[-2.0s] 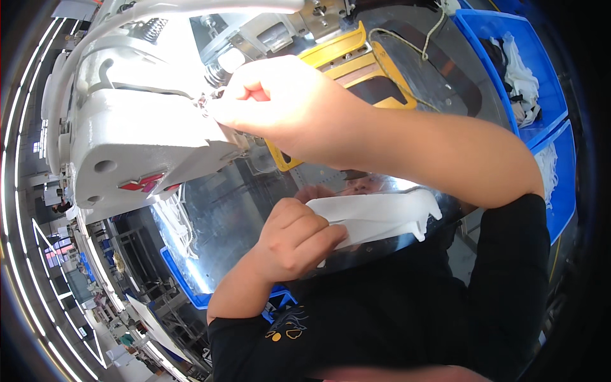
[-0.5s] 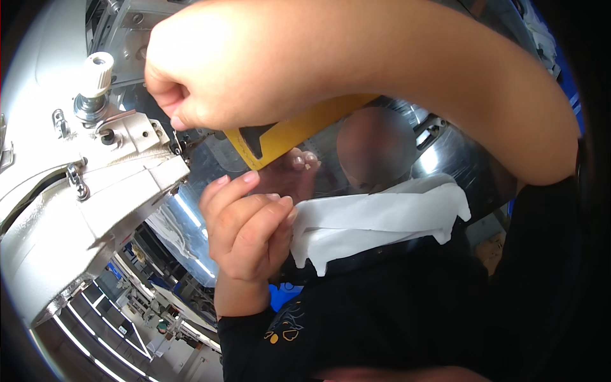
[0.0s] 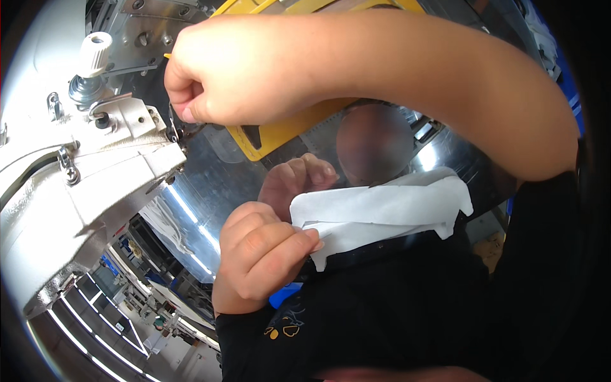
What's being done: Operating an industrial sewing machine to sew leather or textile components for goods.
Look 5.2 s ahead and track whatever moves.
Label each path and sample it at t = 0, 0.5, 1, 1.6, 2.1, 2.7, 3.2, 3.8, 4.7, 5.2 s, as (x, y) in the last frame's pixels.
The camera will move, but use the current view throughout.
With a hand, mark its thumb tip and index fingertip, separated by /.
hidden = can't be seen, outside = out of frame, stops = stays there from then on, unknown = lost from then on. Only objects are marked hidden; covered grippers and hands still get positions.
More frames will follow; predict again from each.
metal thread snips: (426, 128) (426, 128) (426, 128) (426, 128) (426, 128) (426, 128) (426, 128) (426, 128) (426, 128) (423, 143)
left hand: (319, 233)/(313, 229) (324, 227)/(315, 228) (328, 270)/(340, 273) (277, 173)/(266, 165) (264, 157)/(249, 150) (282, 150)/(231, 111) unknown
right hand: (198, 114)/(205, 109) (198, 103)/(197, 104) (299, 245)/(292, 240) (275, 128)/(268, 123) (237, 99)/(240, 92) (238, 104)/(234, 97) (238, 99)/(233, 92) (243, 95)/(234, 93) (269, 154)/(244, 144) (455, 153)/(432, 146)

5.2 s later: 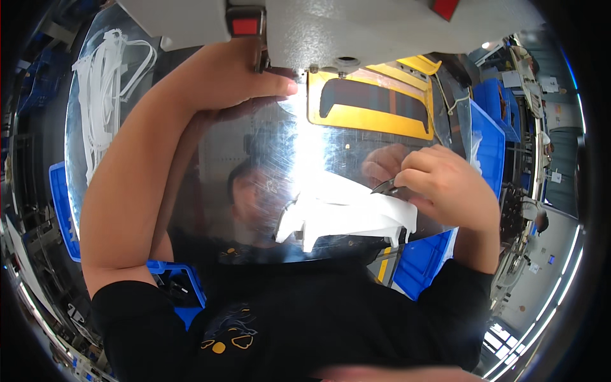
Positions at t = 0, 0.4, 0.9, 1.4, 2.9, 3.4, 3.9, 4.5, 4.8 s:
metal thread snips: (389, 186) (377, 152) (326, 88) (323, 80) hidden (339, 164) stops
left hand: (288, 89)/(284, 66) (289, 84)/(285, 64) (289, 85)/(281, 62) (281, 84)/(281, 58) (267, 173)/(282, 160) (283, 170)/(288, 160) (286, 127)/(279, 125) (288, 135)/(289, 128) (282, 128)/(282, 122)
right hand: (414, 195)/(406, 184) (400, 155)/(389, 139) (315, 100)/(323, 110) (314, 89)/(320, 100) (329, 142)/(330, 127) (346, 95)/(327, 78) (370, 83)/(332, 64) (300, 133)/(302, 124) (308, 114)/(309, 118)

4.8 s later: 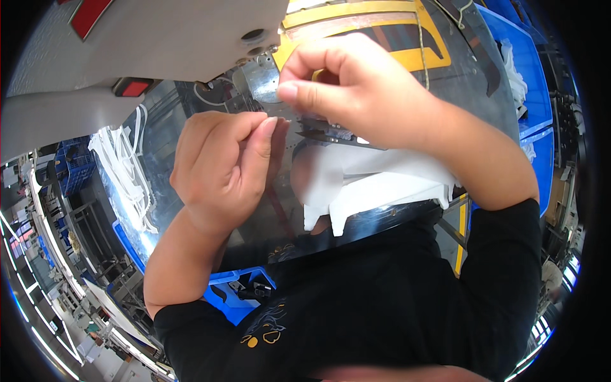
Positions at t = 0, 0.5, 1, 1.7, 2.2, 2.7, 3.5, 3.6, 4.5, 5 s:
beige cord: (422, 43) (422, 43) (422, 43) (422, 43) (422, 43) (422, 43) (422, 43) (422, 43) (422, 43) outside
left hand: (266, 124)/(261, 121) (272, 127)/(268, 120) (282, 122)/(277, 105) (290, 136)/(278, 117) (291, 137)/(277, 116) (289, 136)/(277, 113) (287, 136)/(276, 103) (286, 136)/(276, 103) (291, 137)/(297, 105) (297, 166)/(295, 158)
right hand: (280, 101)/(292, 101) (282, 110)/(282, 121) (287, 79)/(296, 85) (285, 54)/(313, 62) (285, 53)/(308, 61) (291, 58)/(311, 58) (286, 58)/(288, 40) (284, 57)/(287, 39) (356, 145)/(330, 156) (361, 136)/(358, 121)

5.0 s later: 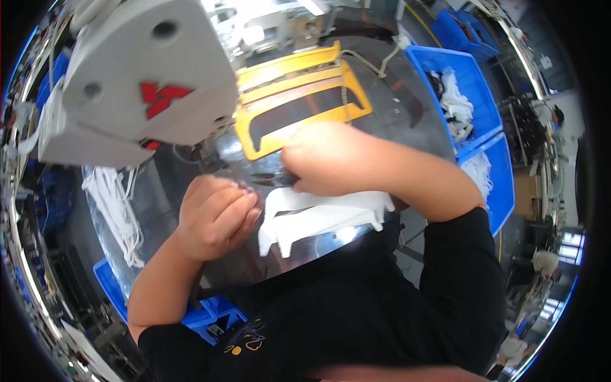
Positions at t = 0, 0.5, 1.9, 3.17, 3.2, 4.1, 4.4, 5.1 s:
beige cord: (358, 57) (446, 46) hidden hidden hidden hidden hidden hidden
left hand: (253, 206)/(250, 199) (249, 222)/(247, 211) (239, 226)/(235, 214) (236, 201)/(217, 194) (229, 198)/(211, 191) (209, 189)/(194, 177) (203, 186)/(188, 176) (175, 180)/(159, 193)
right hand: (301, 180)/(299, 169) (545, 51)/(541, 51) (376, 38)/(376, 31) (342, 43)/(351, 51) (343, 43)/(351, 51) (373, 10)/outside (358, 22)/outside (366, 40)/(361, 54)

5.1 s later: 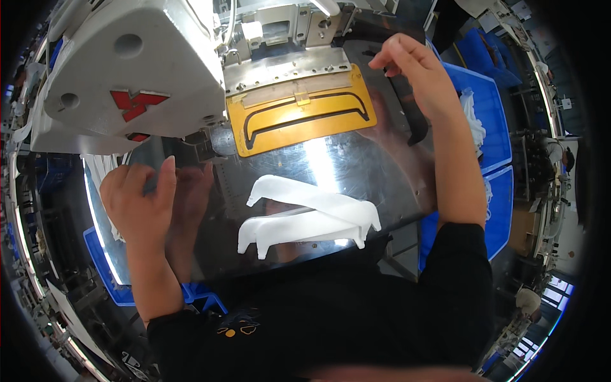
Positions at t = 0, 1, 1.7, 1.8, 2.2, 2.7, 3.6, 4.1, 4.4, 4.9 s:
yellow sewing template: (302, 110) (243, 128) (245, 132) (244, 132) (246, 132) (244, 130) (289, 108) (286, 80) (285, 79) (282, 85)
left hand: (167, 165)/(151, 176) (240, 201)/(223, 170) (236, 189)/(216, 159) (233, 188)/(209, 157) (222, 183)/(194, 152) (223, 183)/(193, 153) (225, 183)/(200, 156) (222, 182)/(201, 158) (217, 179)/(195, 157) unknown
right hand: (385, 49)/(377, 62) (302, 159)/(292, 142) (294, 163)/(260, 147) (291, 162)/(258, 146) (285, 161)/(258, 145) (281, 162)/(254, 146) (299, 151)/(295, 141) (292, 127)/(293, 117) (290, 125)/(291, 116) (295, 123)/(292, 116)

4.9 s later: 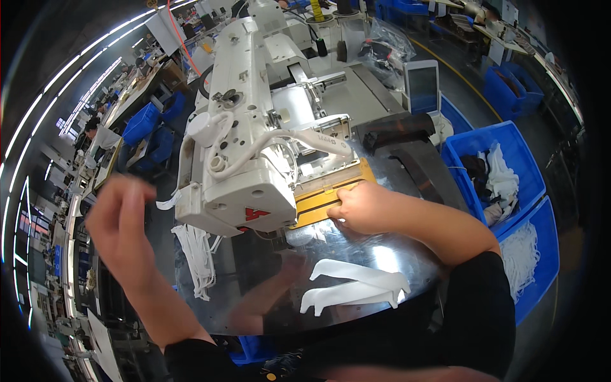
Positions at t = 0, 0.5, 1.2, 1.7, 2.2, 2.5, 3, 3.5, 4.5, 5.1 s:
yellow sewing template: (327, 199) (353, 209) (335, 218) (317, 225) (300, 233) stops
left hand: (142, 188)/(151, 192) (231, 102)/(212, 87) (227, 101)/(210, 89) (224, 103)/(211, 89) (226, 104)/(212, 90) (225, 105)/(212, 91) (222, 104)/(212, 91) stops
right hand: (342, 222)/(341, 216) (343, 224)/(343, 221) (345, 232)/(341, 228) (348, 242)/(336, 228) (345, 248)/(335, 232) (350, 249)/(342, 235) (350, 248)/(344, 237) (351, 249)/(345, 237) (351, 250)/(344, 237) (361, 251)/(368, 238)

